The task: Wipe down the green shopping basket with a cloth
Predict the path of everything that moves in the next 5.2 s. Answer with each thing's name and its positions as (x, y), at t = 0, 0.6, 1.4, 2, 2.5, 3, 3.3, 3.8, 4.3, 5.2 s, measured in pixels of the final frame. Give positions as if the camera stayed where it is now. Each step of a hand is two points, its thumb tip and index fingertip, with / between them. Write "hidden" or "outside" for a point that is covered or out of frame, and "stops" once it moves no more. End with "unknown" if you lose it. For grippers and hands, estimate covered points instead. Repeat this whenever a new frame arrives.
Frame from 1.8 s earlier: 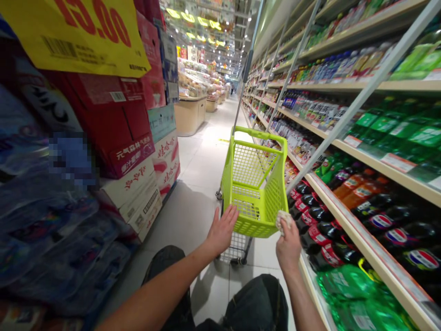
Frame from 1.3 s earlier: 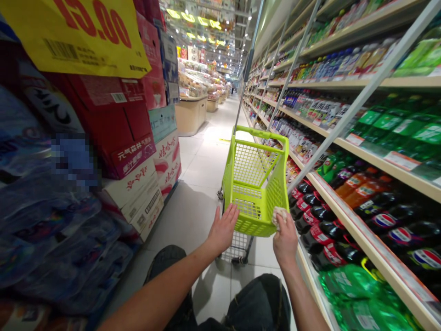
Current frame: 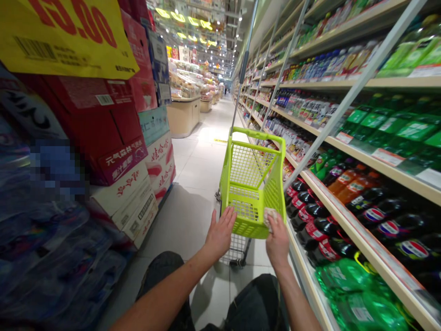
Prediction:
green shopping basket cart: (252, 188) (253, 187) (255, 188) (255, 186) (256, 187) (255, 187) (256, 187) (247, 188) (238, 186) (240, 190)
small white cloth: (269, 216) (252, 213) (259, 219) (254, 215) (263, 218) (281, 219) (295, 217) (281, 224) (269, 211) (249, 194)
left hand: (228, 232)/(236, 214) (232, 231)/(240, 214) (233, 232)/(240, 214) (233, 232)/(241, 213) (231, 230)/(240, 211) (236, 224)/(241, 213) (256, 238)/(264, 221) (241, 214)/(249, 199) (231, 207)/(236, 188) (218, 203)/(223, 183)
right hand: (274, 231)/(267, 215) (261, 228)/(251, 215) (261, 234)/(253, 218) (258, 233)/(250, 216) (268, 235)/(261, 218) (279, 231)/(272, 217) (295, 232)/(287, 215) (286, 237)/(278, 220) (274, 228)/(267, 210) (251, 213)/(245, 195)

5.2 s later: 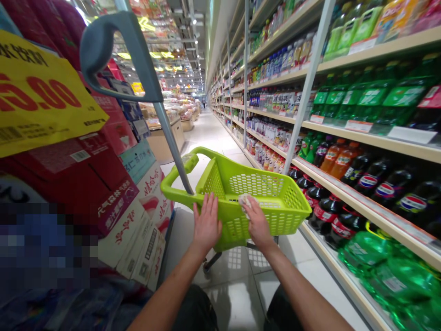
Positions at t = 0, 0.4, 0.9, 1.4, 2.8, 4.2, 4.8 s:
small white cloth: (245, 200) (207, 193) (229, 193) (252, 197) (237, 200) (203, 232) (230, 208)
left hand: (217, 220)/(217, 198) (200, 213)/(194, 194) (215, 213)/(218, 194) (226, 217)/(227, 198) (217, 218)/(220, 200) (171, 211)/(176, 190) (207, 219)/(209, 198)
right hand: (252, 219)/(241, 203) (204, 208)/(195, 197) (236, 206)/(227, 195) (257, 209)/(248, 198) (240, 214)/(231, 200) (208, 238)/(195, 236) (234, 223)/(225, 216)

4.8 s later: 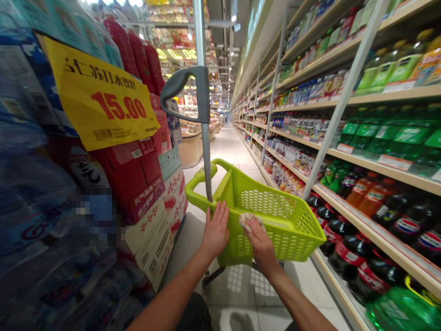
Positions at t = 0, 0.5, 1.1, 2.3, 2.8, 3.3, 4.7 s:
small white cloth: (247, 221) (276, 224) (287, 252) (322, 245) (287, 254) (272, 253) (212, 227)
left hand: (225, 227)/(229, 207) (251, 237)/(255, 218) (271, 245)/(276, 226) (270, 245)/(274, 227) (263, 248)/(268, 228) (245, 243)/(250, 223) (192, 216)/(193, 195)
right hand: (250, 237)/(242, 227) (276, 243)/(265, 233) (288, 260)/(279, 248) (331, 264)/(316, 246) (291, 262)/(281, 249) (278, 260)/(266, 248) (216, 237)/(206, 230)

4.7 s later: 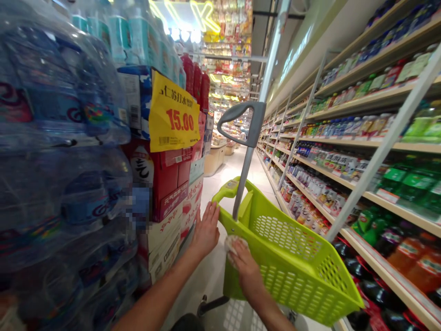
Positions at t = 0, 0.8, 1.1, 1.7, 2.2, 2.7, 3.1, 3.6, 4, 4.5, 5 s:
green shopping basket cart: (279, 253) (276, 252) (277, 253) (279, 248) (271, 243) (271, 243) (273, 242) (279, 243) (289, 239) (292, 236) (292, 236)
small white cloth: (234, 246) (235, 197) (236, 191) (285, 246) (310, 262) (326, 267) (295, 256) (290, 244) (257, 246) (277, 258) (297, 239)
left hand: (215, 228)/(219, 207) (216, 224)/(223, 205) (214, 224)/(222, 205) (226, 230)/(233, 212) (247, 247)/(256, 230) (252, 252)/(259, 233) (252, 251)/(260, 235) (226, 218)/(227, 205) (237, 228)/(245, 216) (257, 233)/(262, 221) (283, 250)/(285, 230)
right hand: (235, 258)/(227, 247) (234, 205)/(224, 200) (234, 204)/(225, 197) (290, 257)/(277, 243) (315, 278)/(304, 259) (327, 286)/(316, 267) (298, 279)/(290, 257) (291, 261)/(284, 241) (258, 266)/(251, 253) (276, 273)/(271, 257) (301, 251)/(291, 239)

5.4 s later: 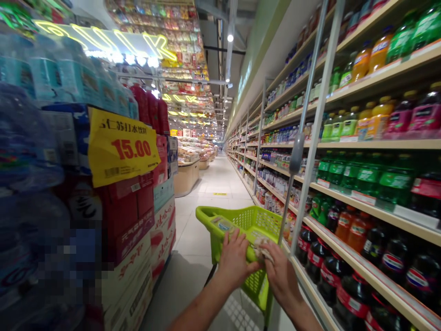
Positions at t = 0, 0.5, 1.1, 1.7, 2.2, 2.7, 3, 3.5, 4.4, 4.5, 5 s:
small white cloth: (260, 245) (262, 239) (255, 238) (260, 238) (253, 236) (247, 233) (243, 231) (221, 226) (231, 225) (226, 225) (236, 225)
left hand: (258, 262)/(252, 245) (236, 253)/(234, 228) (266, 243)/(263, 227) (257, 242)/(259, 236) (247, 235)/(252, 230) (274, 244)/(276, 242) (237, 230)/(243, 225) (218, 227)/(225, 222) (228, 226)/(234, 223) (222, 225)/(229, 221) (229, 223)/(235, 220)
right hand: (265, 258)/(255, 246) (263, 256)/(252, 237) (255, 251)/(256, 225) (266, 258)/(268, 236) (268, 255)/(269, 233) (281, 246)/(284, 228) (280, 249)/(282, 230) (276, 248)/(278, 230) (278, 244)/(276, 230) (275, 241)/(272, 230) (269, 238)/(268, 243)

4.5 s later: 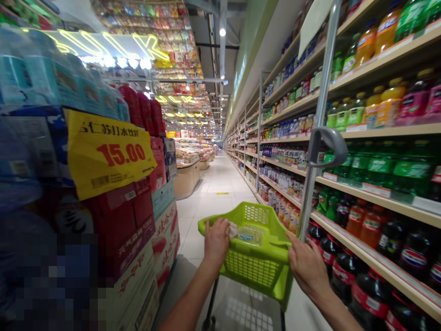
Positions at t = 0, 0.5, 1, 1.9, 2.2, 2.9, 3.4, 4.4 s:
green shopping basket cart: (252, 246) (254, 243) (256, 249) (257, 252) (260, 248) (263, 245) stops
small white cloth: (232, 230) (243, 230) (238, 237) (220, 229) (239, 237) (246, 233) (264, 238) (268, 240)
left hand: (228, 231)/(235, 225) (235, 228)/(242, 224) (228, 237)/(236, 231) (214, 231)/(221, 226) (228, 238)/(235, 231) (241, 233)/(247, 228) (255, 237)/(261, 233) (258, 240)/(265, 235)
right hand: (287, 246)/(282, 233) (280, 243)/(279, 248) (283, 247)/(282, 252) (287, 250)/(285, 248) (291, 248)/(288, 245) (299, 246)/(292, 234) (298, 248)/(291, 235) (302, 249)/(293, 235)

